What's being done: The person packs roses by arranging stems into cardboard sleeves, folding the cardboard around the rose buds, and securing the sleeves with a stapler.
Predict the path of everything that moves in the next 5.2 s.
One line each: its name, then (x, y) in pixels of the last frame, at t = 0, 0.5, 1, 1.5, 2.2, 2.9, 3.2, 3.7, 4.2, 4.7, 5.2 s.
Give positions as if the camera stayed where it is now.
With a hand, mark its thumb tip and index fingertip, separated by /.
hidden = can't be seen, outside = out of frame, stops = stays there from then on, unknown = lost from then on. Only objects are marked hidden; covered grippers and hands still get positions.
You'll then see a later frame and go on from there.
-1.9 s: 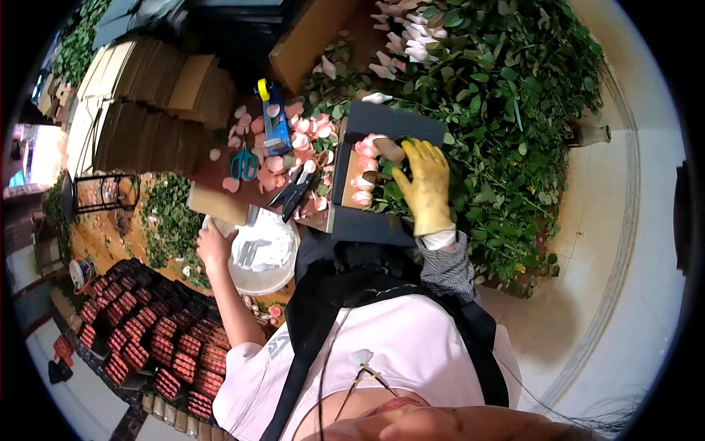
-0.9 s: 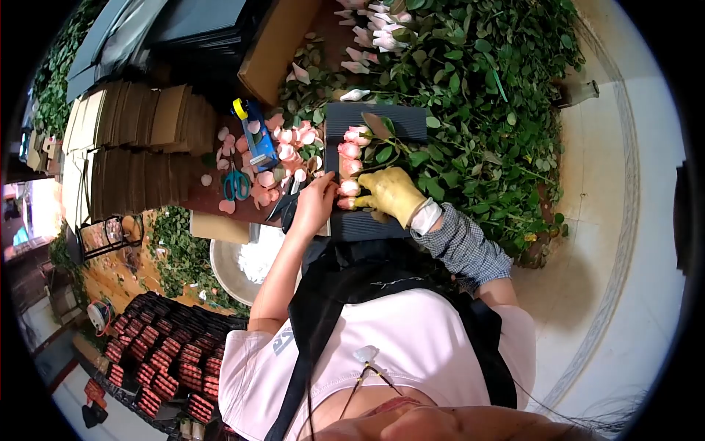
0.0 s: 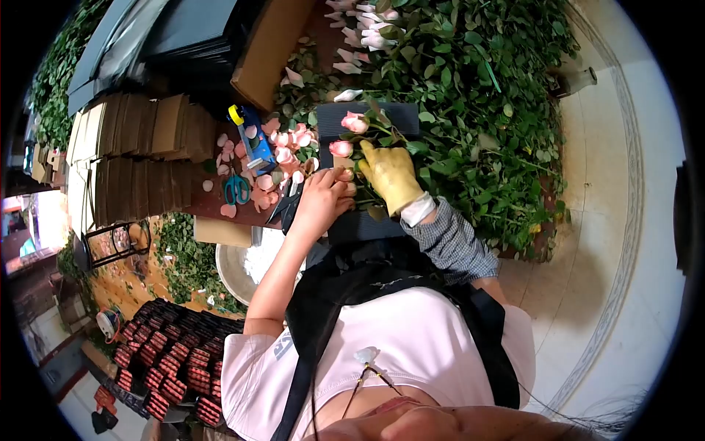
pink rose with leafy stem: (342, 148) (345, 159) stops
pink rose with leafy stem: (355, 122) (355, 122) (355, 122) (359, 124) (341, 150) (342, 149) (350, 149) (341, 149) stops
left hand: (346, 204)/(349, 182) (345, 169)/(330, 151) (348, 166)/(336, 154) (349, 166)/(338, 151) (349, 167)/(336, 155) (349, 166)/(335, 155) (347, 165)/(335, 153) (348, 166)/(335, 155) (347, 164)/(336, 155) (258, 180)/(256, 174) (182, 125)/(162, 123)
right hand: (360, 158)/(363, 145) (359, 175)/(365, 162) (366, 161)/(364, 147) (374, 140)/(380, 123) (356, 153)/(362, 150) (376, 156)/(375, 144) (376, 160)/(379, 149) (358, 154)/(363, 156) (353, 165)/(354, 148) (355, 181)/(352, 168) (357, 194)/(356, 178)

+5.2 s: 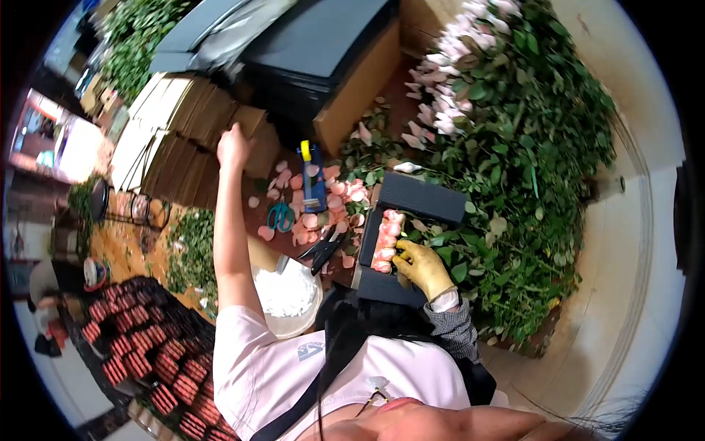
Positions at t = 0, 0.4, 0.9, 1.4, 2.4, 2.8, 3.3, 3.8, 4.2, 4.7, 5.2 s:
small brown cardboard divider: (249, 121) (277, 140) (394, 241) (406, 245) (404, 227) (404, 227) hidden hidden hidden hidden hidden
black stapler: (324, 248) (324, 248) (324, 248) (324, 248) (324, 248) (324, 248) (324, 248) (324, 248) (328, 242) (326, 240) (359, 261)
left hand: (254, 138)/(235, 127) (284, 162)/(266, 134) (387, 239)/(373, 230) (394, 271)/(403, 233) (399, 243)/(402, 224) (386, 266)/(404, 236) (392, 257)/(396, 218) (387, 258)/(384, 240) (332, 255)/(322, 237) (334, 263)/(331, 242) (347, 276)/(341, 264)
right hand: (395, 259)/(398, 246) (394, 258)/(401, 247) (408, 241)/(409, 237) (417, 250)/(421, 233) (413, 251)/(419, 245) (426, 193)/(432, 165) (409, 248)/(414, 234) (418, 251)/(419, 224) (400, 262)/(391, 241) (399, 258)/(390, 238) (402, 254)/(391, 238)

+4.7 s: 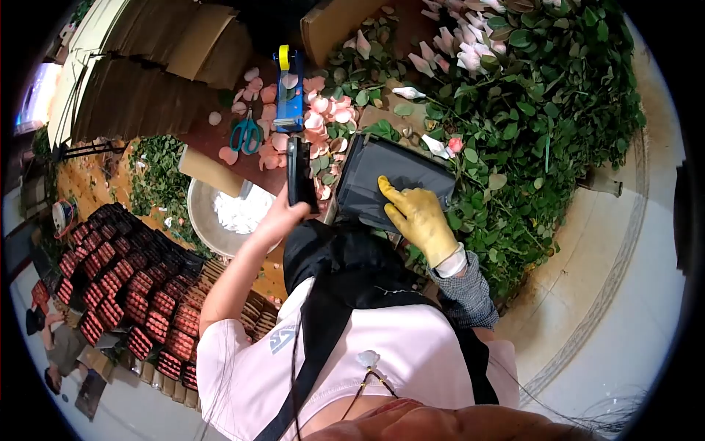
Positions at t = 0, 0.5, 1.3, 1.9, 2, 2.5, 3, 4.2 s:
black stapler: (300, 174) (338, 200) (319, 211) (307, 191) (310, 164) (341, 150) (336, 150) (440, 230)
left hand: (308, 204)/(306, 175) (322, 215)/(315, 200) (296, 207)/(314, 186) (291, 184)/(309, 164) (301, 179)/(313, 161) (344, 159)/(342, 166) (345, 151)/(343, 163) (401, 210)/(416, 201)
right hand: (388, 207)/(381, 182) (392, 203)/(382, 182) (389, 204)/(381, 181) (389, 202)/(380, 179) (389, 201)/(380, 178) (394, 197)/(386, 177) (392, 199)/(387, 182) (437, 257)/(433, 251)

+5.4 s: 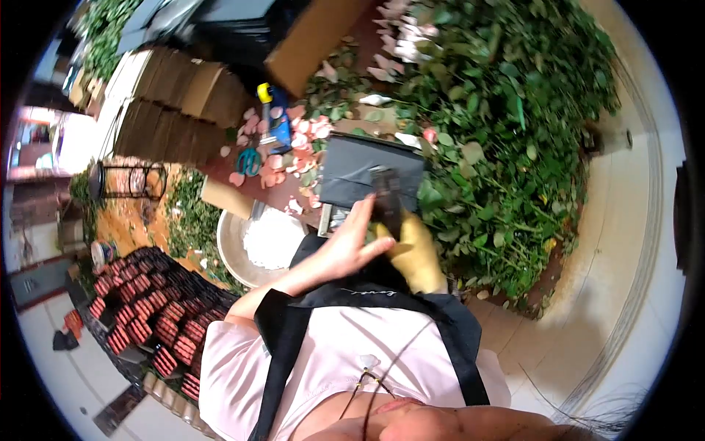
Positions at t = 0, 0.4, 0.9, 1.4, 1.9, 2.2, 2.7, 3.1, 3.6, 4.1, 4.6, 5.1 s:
black corrugated sleeve with roses: (371, 176) (371, 176) (371, 176) (371, 176) (371, 176) (371, 176) (371, 176) (371, 176) (371, 176) (371, 175) (393, 173) (495, 321)
black stapler: (387, 201) (300, 188) (280, 187) (291, 181) stops
strip of clear tape: hidden hidden hidden hidden (257, 145) (270, 194) (366, 173) (432, 211) (437, 224) (421, 198) hidden hidden
left hand: (385, 232)/(371, 193) (297, 201)/(283, 177) (272, 199)/(263, 186) (269, 190)/(265, 180) (256, 165)/(257, 160) (265, 152)/(273, 157) (356, 125)/(361, 125) (428, 169)/(449, 144) (426, 211)/(426, 202) (413, 194)/(420, 164) (344, 196)/(333, 202) (398, 295)/(431, 212)
right hand: (376, 229)/(383, 207) (261, 140)/(267, 124) (283, 163)/(290, 164) (356, 189)/(375, 209) (258, 114)/(260, 119) (268, 221)/(270, 226) (370, 220)/(366, 228) (437, 237)/(427, 251) (456, 235)/(443, 241) (408, 225)/(417, 217) (434, 222)/(420, 206) (481, 327)/(483, 307)

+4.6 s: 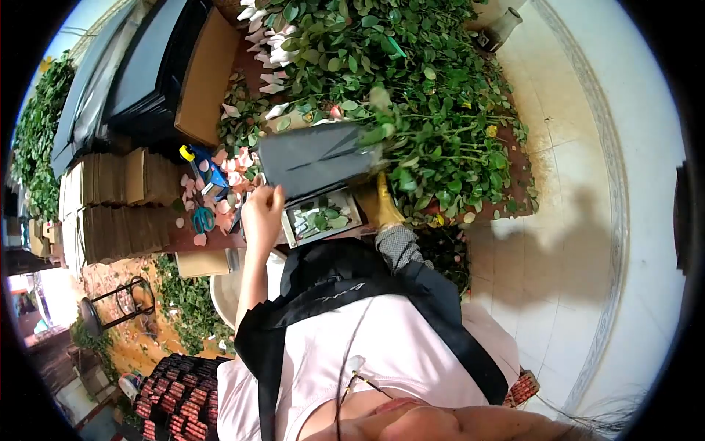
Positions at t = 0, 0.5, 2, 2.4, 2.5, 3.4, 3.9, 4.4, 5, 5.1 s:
black corrugated sleeve with roses: (319, 158) (447, 187) (261, 347) outside outside outside hidden hidden hidden hidden
left hand: (280, 189)/(275, 200) (328, 200)/(310, 122) (319, 378)/(267, 386) outside outside outside (225, 424)/(227, 417) (244, 348)/(246, 340) (191, 281)/(197, 274) (188, 270)/(194, 263)
right hand: (380, 178)/(361, 173) (472, 231)/(466, 216) (241, 375)/(238, 358) outside outside (272, 350)/(266, 334) (310, 309)/(305, 293) (341, 270)/(336, 250) (289, 195)/(282, 166) (288, 183)/(283, 156)

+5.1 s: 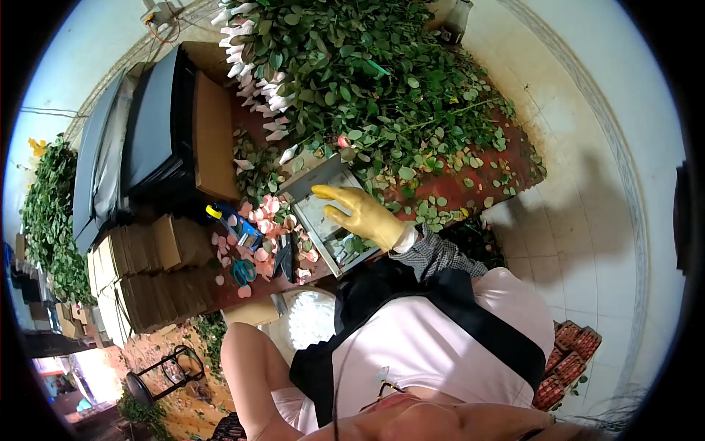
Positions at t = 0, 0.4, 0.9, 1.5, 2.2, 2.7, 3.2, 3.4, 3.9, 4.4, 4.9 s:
large brown cardboard sheet: (250, 312) (250, 312) (250, 312) (250, 312) (250, 326) (225, 408) (292, 346) (268, 348) (315, 195) (315, 198) (330, 200)
left hand: (251, 311)/(254, 305) (261, 279)/(261, 274) (281, 253)/(277, 249) (223, 345)/(205, 324) (263, 336)/(266, 336) (268, 407)/(262, 406) (240, 389)/(242, 373) (244, 367)/(229, 354) (268, 229)/(259, 228) (334, 213)/(326, 193) (344, 221)/(328, 202)
right hand: (326, 211)/(316, 188) (323, 213)/(312, 199) (322, 214)/(315, 197) (319, 218)/(310, 202) (320, 213)/(306, 200) (262, 342)/(240, 329) (345, 329)/(327, 348) (330, 254)/(304, 263) (366, 123)/(338, 120) (324, 211)/(314, 203) (299, 196)/(290, 183)

